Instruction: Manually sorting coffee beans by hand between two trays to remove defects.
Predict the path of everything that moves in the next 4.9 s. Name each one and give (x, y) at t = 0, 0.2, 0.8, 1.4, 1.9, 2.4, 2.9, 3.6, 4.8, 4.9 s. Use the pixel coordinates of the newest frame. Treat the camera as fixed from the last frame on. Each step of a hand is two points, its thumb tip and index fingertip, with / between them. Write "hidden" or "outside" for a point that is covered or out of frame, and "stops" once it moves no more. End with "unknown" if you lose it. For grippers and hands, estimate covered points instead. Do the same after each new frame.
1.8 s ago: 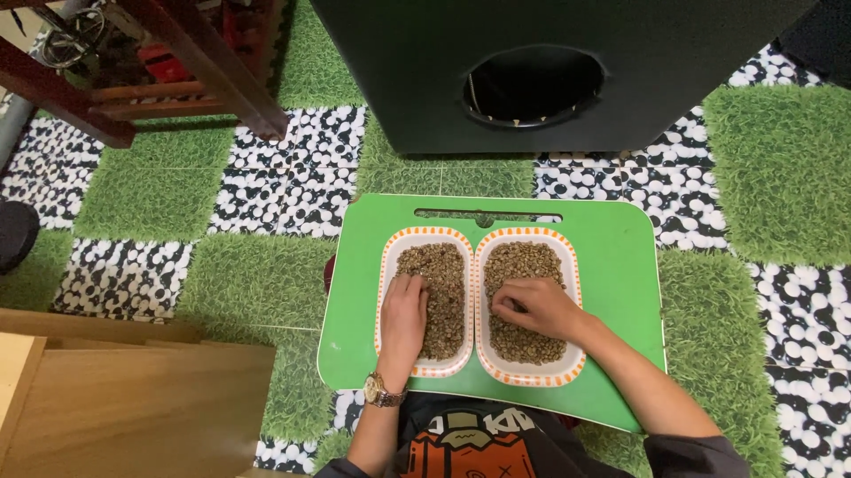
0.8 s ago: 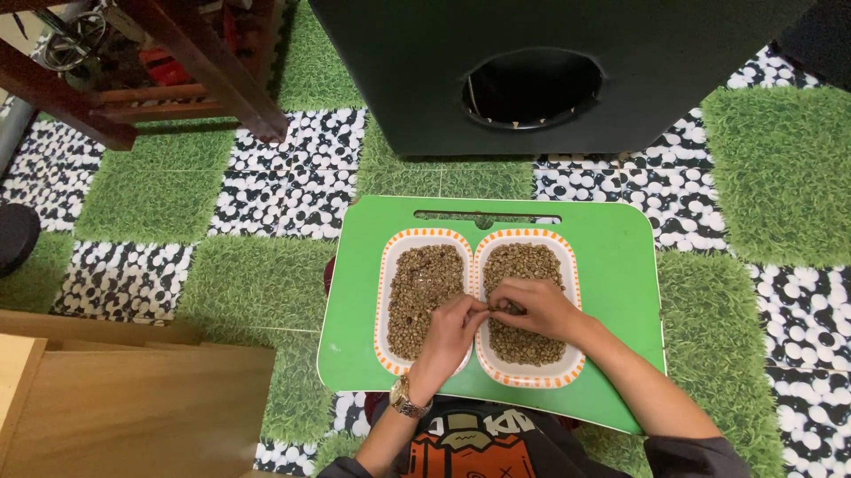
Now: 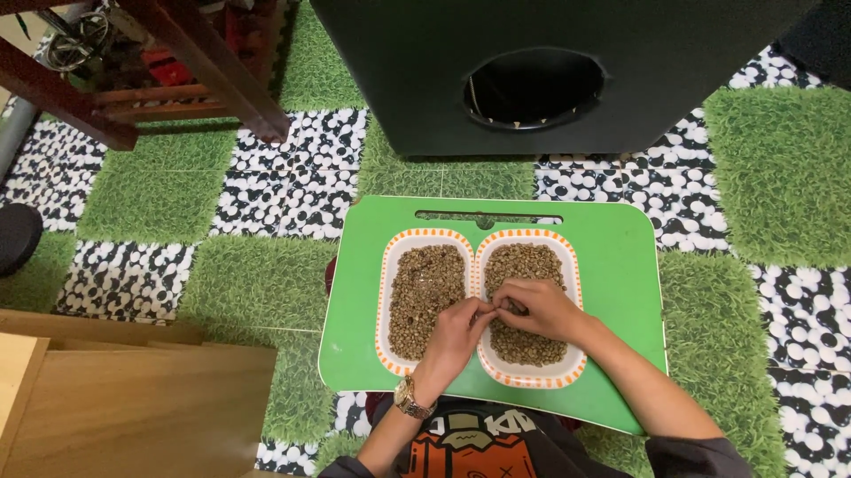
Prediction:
coffee bean: (496, 309) (499, 311) (500, 310) (509, 326) hidden hidden hidden hidden hidden hidden
left hand: (491, 315)/(490, 314) (495, 315)/(492, 314) (495, 312)/(489, 317) (511, 327)/(498, 330) (479, 304)/(476, 294) (448, 299)/(435, 290) (443, 294)/(439, 299) (447, 293)/(446, 295) (492, 315)/(489, 315) (496, 319)/(490, 317)

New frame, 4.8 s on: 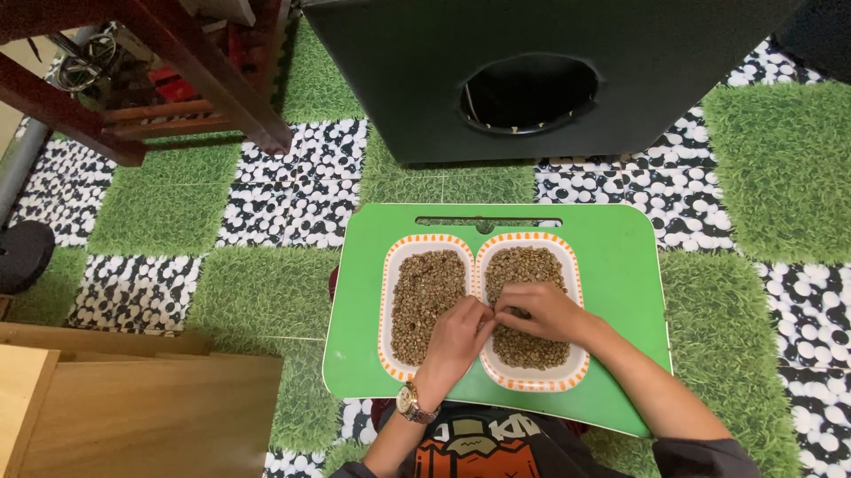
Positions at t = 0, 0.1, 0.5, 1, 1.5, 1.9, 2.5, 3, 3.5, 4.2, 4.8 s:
left hand: (492, 318)/(489, 318) (496, 322)/(490, 320) (490, 320)/(480, 319) (446, 295)/(438, 288) (444, 302)/(441, 300) (440, 301)/(442, 303) (439, 307)/(442, 305) (455, 309)/(454, 308) (509, 341)/(516, 334) (502, 324)/(507, 315) (463, 307)/(462, 297)
right hand: (496, 312)/(504, 315) (497, 314)/(503, 317) (501, 311)/(506, 313) (508, 306)/(516, 309) (509, 305)/(514, 307) (508, 306)/(516, 309) (506, 308)/(513, 307) (505, 307)/(514, 309) (506, 308)/(506, 302) (655, 407)/(641, 360) (691, 446)/(699, 410)

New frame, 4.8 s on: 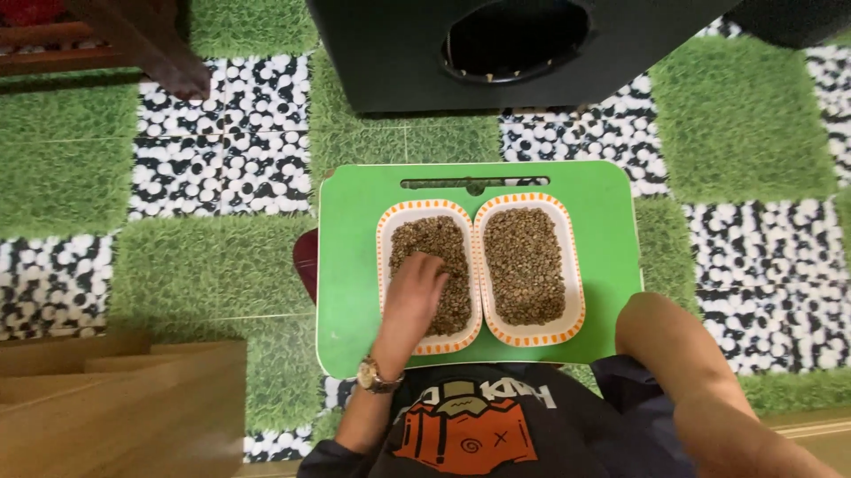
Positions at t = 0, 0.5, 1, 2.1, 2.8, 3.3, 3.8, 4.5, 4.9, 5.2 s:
left hand: (447, 272)/(444, 262) (425, 262)/(416, 251) (405, 266)/(421, 260) (431, 277)/(423, 270) (431, 279)/(427, 283) stops
right hand: (646, 367)/(652, 337) (724, 447)/(736, 434) unknown

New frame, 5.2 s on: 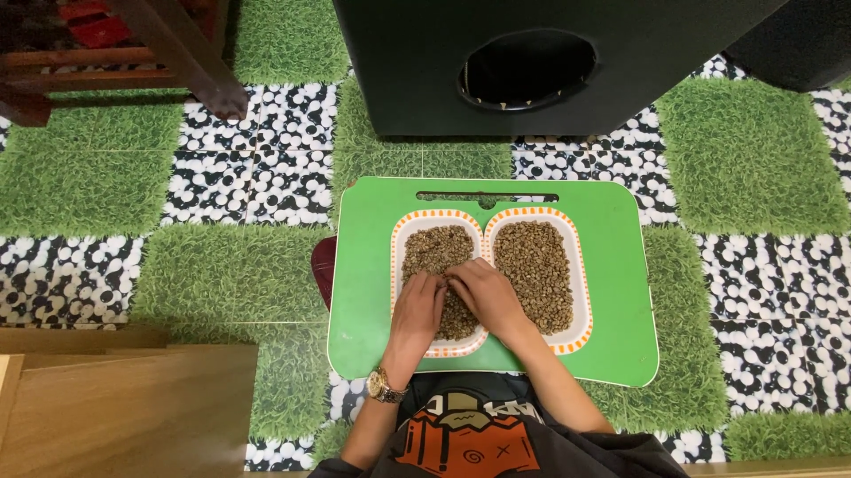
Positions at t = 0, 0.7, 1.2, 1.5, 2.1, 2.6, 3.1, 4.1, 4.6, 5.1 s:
left hand: (445, 286)/(444, 288) (446, 290)/(443, 292) (444, 290)/(443, 292) (443, 289)/(444, 289) (437, 270)/(437, 262) (440, 268)/(441, 270) (443, 279)/(443, 278) (461, 283)/(463, 278) (526, 287)/(522, 292) (458, 262)/(448, 246)
right hand: (454, 281)/(448, 273) (450, 288)/(452, 285) (450, 285)/(453, 286) (453, 283)/(455, 287) (534, 290)/(539, 285) (508, 287)/(509, 280) (457, 275)/(457, 261) (508, 284)/(506, 282) (536, 291)/(536, 287) (526, 290)/(525, 286)

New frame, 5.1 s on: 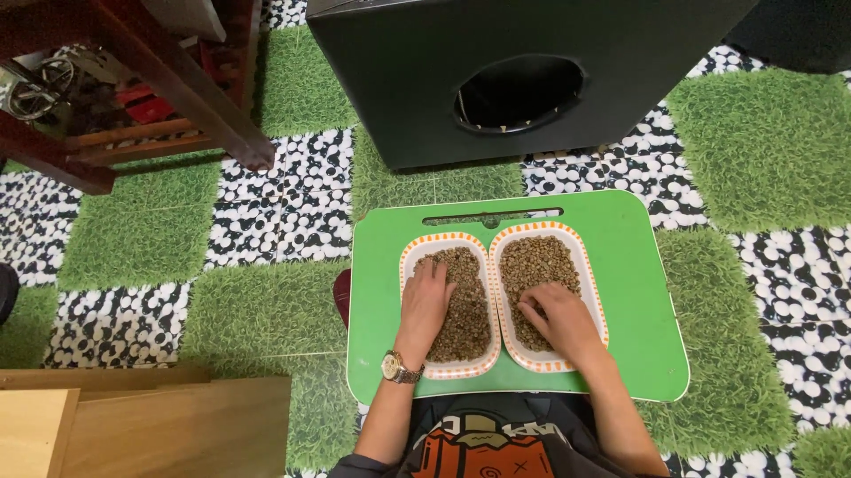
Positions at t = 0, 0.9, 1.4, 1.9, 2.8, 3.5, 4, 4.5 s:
coffee bean: hidden hidden hidden hidden (458, 301) (476, 310) (474, 309) (490, 310)
left hand: (456, 283)/(446, 269) (450, 290)/(450, 290) (454, 294)/(457, 288) (448, 297)/(454, 296) (451, 302)/(454, 302) (468, 308)/(468, 308) (470, 308)/(472, 306) (478, 309)/(483, 306)
right hand: (524, 306)/(524, 302) (516, 308)/(518, 305) (492, 306)/(496, 302) (455, 295)/(459, 299) (472, 302)/(473, 298) (487, 320)/(491, 308) (474, 313)/(474, 308) (495, 312)/(496, 308)

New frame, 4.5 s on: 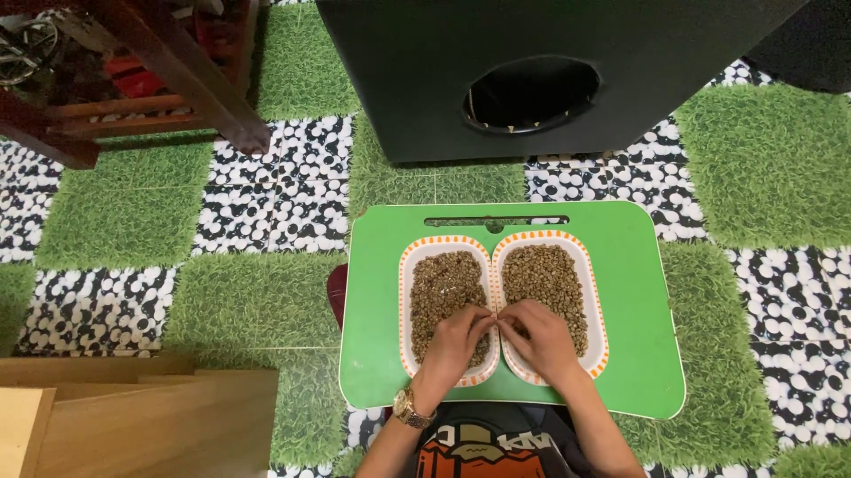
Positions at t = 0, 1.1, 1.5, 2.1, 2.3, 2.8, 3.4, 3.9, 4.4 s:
coffee bean: (496, 319) (553, 313) (556, 312) hidden hidden hidden hidden hidden hidden
left hand: (484, 318)/(489, 315) (538, 333)/(545, 324) (531, 339)/(552, 322) (512, 328)/(521, 322) (473, 294)/(467, 275) (449, 303)/(453, 290) (450, 298)/(455, 297) (456, 303)/(453, 296) (454, 309)/(445, 301)
right hand: (501, 321)/(501, 318) (559, 316)/(562, 308) (561, 315)/(563, 307) (549, 316)/(551, 310) (544, 317)/(547, 311) (539, 317)/(542, 312) (531, 316)/(533, 314) (513, 321)/(516, 315) (473, 312)/(473, 298)

